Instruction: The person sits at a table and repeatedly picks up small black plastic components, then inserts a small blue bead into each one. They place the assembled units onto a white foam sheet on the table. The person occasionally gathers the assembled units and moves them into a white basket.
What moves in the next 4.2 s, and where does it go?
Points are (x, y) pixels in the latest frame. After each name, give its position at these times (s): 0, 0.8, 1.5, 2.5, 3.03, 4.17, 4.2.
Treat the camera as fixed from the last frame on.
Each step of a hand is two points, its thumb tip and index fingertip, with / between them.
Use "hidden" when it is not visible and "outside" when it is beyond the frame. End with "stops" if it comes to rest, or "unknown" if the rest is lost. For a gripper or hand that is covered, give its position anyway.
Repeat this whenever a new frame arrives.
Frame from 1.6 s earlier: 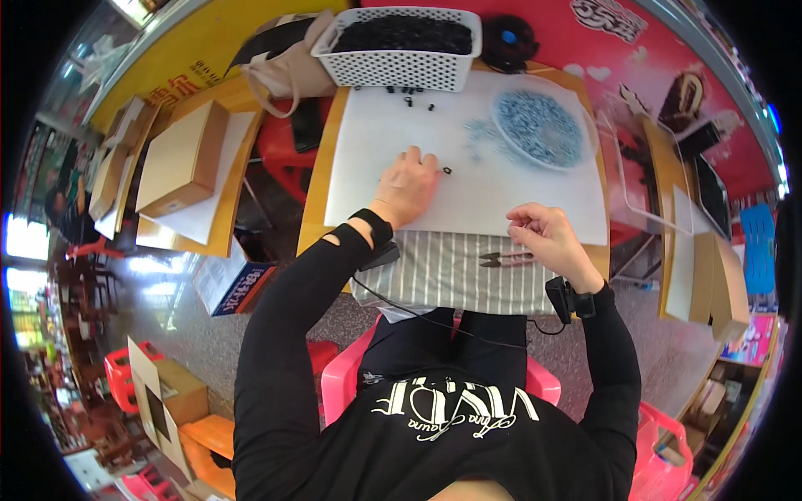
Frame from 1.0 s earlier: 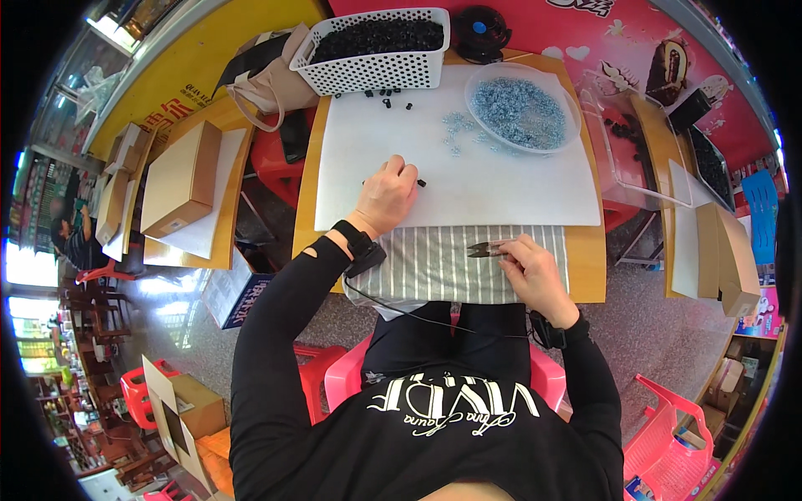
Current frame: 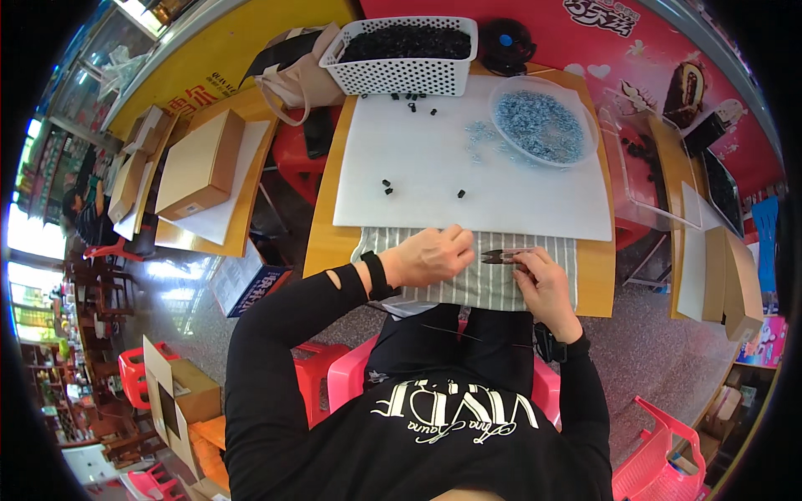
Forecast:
handful of small black plastic parts: (459, 252) (431, 245) (431, 247) (431, 247) (431, 247) (418, 239) (418, 239)
handful of black plastic caps: hidden hidden hidden (417, 56) (427, 17) (498, 255) (498, 254)
left hand: (452, 262)/(457, 253) (422, 268)/(416, 262) (416, 256)/(413, 253) (415, 259)/(414, 256) (412, 257)/(408, 255) (479, 289)/(486, 261) (481, 289)/(488, 262)
right hand: (519, 273)/(516, 260) (451, 279)/(447, 258) (409, 56)/(411, 48) (409, 59)/(423, 59) (407, 22)/(422, 22) (521, 257)/(523, 252) (521, 258)/(523, 252)

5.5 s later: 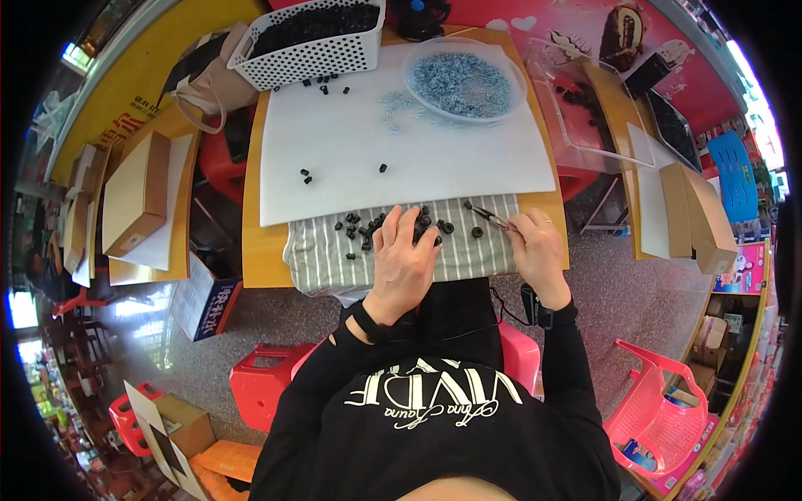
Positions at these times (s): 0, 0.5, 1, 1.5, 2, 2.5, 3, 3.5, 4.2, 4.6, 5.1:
round black plastic cap: hidden hidden (452, 227) (444, 255) (409, 262) (405, 264) (405, 262) (398, 235) hidden hidden hidden
tiny blue insert: hidden hidden hidden hidden hidden hidden (435, 147) (421, 171) (404, 219) (404, 217) (407, 204)
left hand: (434, 250)/(435, 231) (426, 261)/(426, 244) (426, 272)/(427, 260) (422, 269)/(430, 246) (400, 263)/(410, 252) (393, 263)/(405, 254) (396, 262)/(406, 253) (393, 243)/(401, 231) (403, 226)/(407, 222) (401, 220)/(409, 222) (399, 203)/(407, 207)
right hand: (514, 232)/(514, 227) (492, 223)/(493, 215) (463, 229)/(459, 216) (449, 263)/(447, 249) (460, 198)/(459, 186) (450, 133)/(451, 130) (443, 144)/(443, 139) (428, 174)/(427, 170) (417, 223)/(411, 219) (417, 222)/(412, 220) (420, 206)/(413, 201)

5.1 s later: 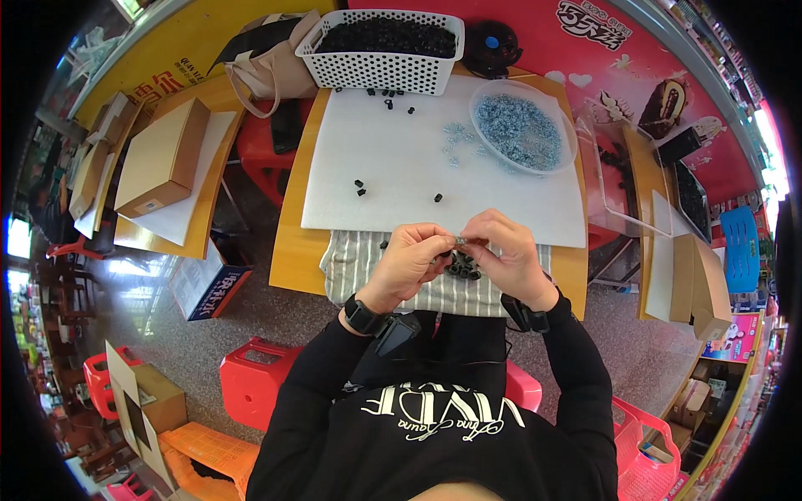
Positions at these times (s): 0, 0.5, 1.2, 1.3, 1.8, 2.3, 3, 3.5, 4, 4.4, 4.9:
round black plastic cap: hidden hidden hidden hidden hidden hidden hidden hidden (462, 281) (464, 298) (456, 294)
tiny blue insert: (459, 239) (459, 232) (468, 217) (469, 215) (466, 215) (476, 212) (476, 213) (473, 206) (476, 273) (475, 293) (459, 300)
left hand: (450, 237)/(456, 242) (451, 230)/(458, 238) (464, 216)/(465, 222) (464, 213)/(464, 223) (465, 213)/(464, 221) (466, 211)/(466, 217) (463, 214)/(462, 212) (472, 208)/(474, 216) (462, 287)/(470, 268) (460, 307)/(471, 286) (444, 297)/(460, 282)
right hand: (470, 245)/(467, 239) (475, 238)/(470, 231) (476, 223)/(474, 220) (475, 221)/(475, 217) (473, 216)/(465, 216) (480, 214)/(477, 209) (484, 221)/(482, 212) (482, 212)/(482, 208) (484, 279)/(483, 274) (481, 298)/(481, 294) (463, 305)/(465, 302)

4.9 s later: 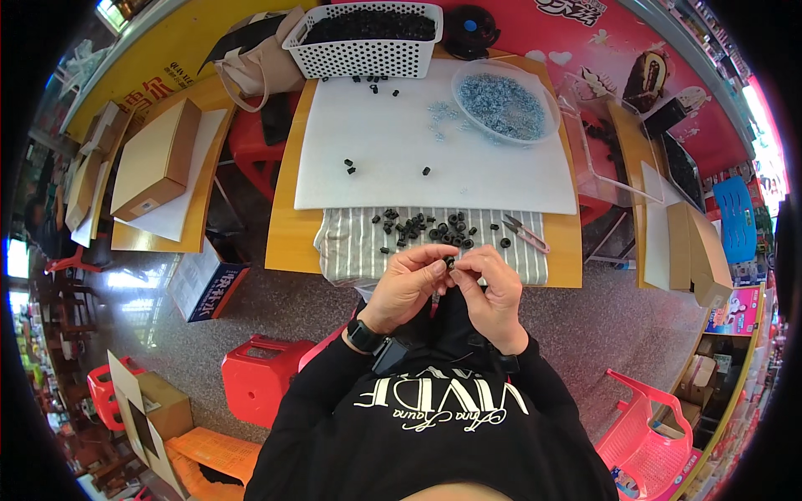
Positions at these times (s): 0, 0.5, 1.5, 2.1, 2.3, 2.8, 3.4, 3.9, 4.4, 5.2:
round black plastic cap: (450, 262) (446, 278) (359, 247) (347, 256) (365, 260) (415, 263) (426, 270) stops
small black plastic plug: (383, 249) (383, 249) (383, 249) (383, 256) (396, 259) (421, 265) (429, 269) stops
left hand: (438, 264)/(453, 250) (441, 277)/(454, 273) (348, 242)/(367, 238) (331, 246)/(352, 247) (348, 249)/(368, 251) (401, 250)/(419, 255) (414, 257)/(427, 260) (419, 269)/(432, 257) (419, 270)/(432, 260) (420, 272)/(433, 263)
right hand: (458, 271)/(459, 268) (454, 281)/(456, 278) (518, 212)/(519, 205) (395, 261)/(394, 258) (401, 267)/(404, 260) (425, 270)/(426, 263) (432, 274)/(435, 270) (437, 275)/(440, 267) (437, 276)/(441, 270) (434, 280)/(439, 274)

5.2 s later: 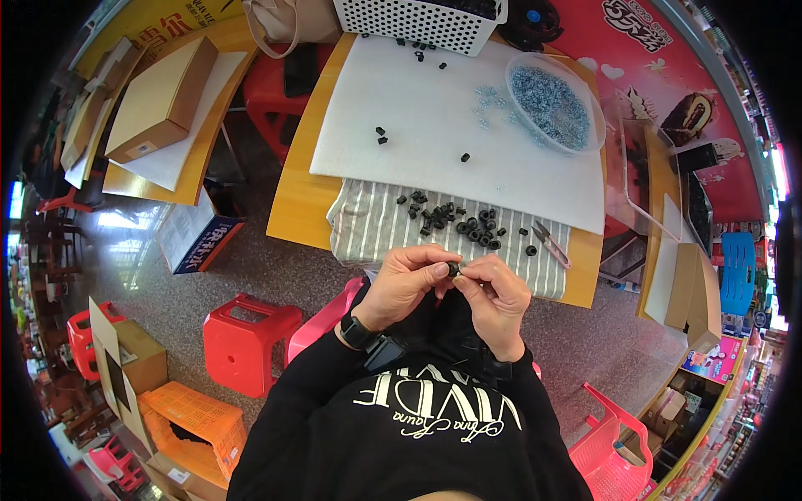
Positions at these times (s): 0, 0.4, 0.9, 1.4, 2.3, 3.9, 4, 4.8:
left hand: (443, 268)/(457, 260) (442, 269)/(455, 265) (444, 262)/(457, 265) (447, 266)/(458, 269) (454, 265)/(459, 257) (459, 274)/(473, 248) (459, 274)/(473, 248) (458, 258)/(466, 245)
right hand: (457, 278)/(464, 274) (454, 280)/(461, 278) (453, 281)/(458, 271) (451, 284)/(456, 270) (457, 285)/(467, 258) (471, 270)/(473, 256) (471, 270)/(473, 256) (457, 269)/(464, 254)

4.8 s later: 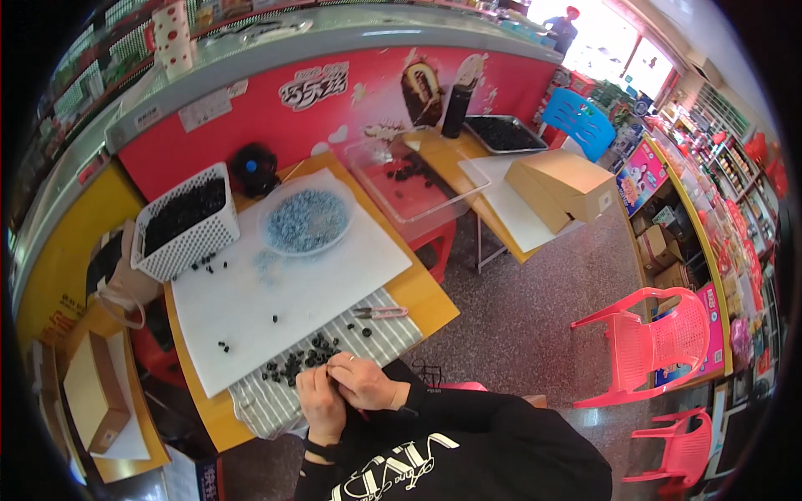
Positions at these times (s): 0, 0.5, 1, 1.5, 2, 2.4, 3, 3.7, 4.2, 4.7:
left hand: (331, 378)/(326, 367) (306, 379)/(312, 377) (323, 382)/(323, 367) (320, 382)/(323, 373) (328, 381)/(330, 369) (330, 380)/(333, 372) (318, 379)/(325, 366) (324, 382)/(327, 369) (324, 386)/(327, 375) (323, 384)/(329, 375)
right hand: (339, 385)/(329, 374) (320, 393)/(308, 380) (334, 383)/(320, 366) (337, 385)/(319, 368) (339, 376)/(322, 367) (335, 378)/(330, 373) (333, 370)/(328, 367) (335, 377)/(331, 373) (332, 383)/(332, 379) (336, 386)/(334, 379)

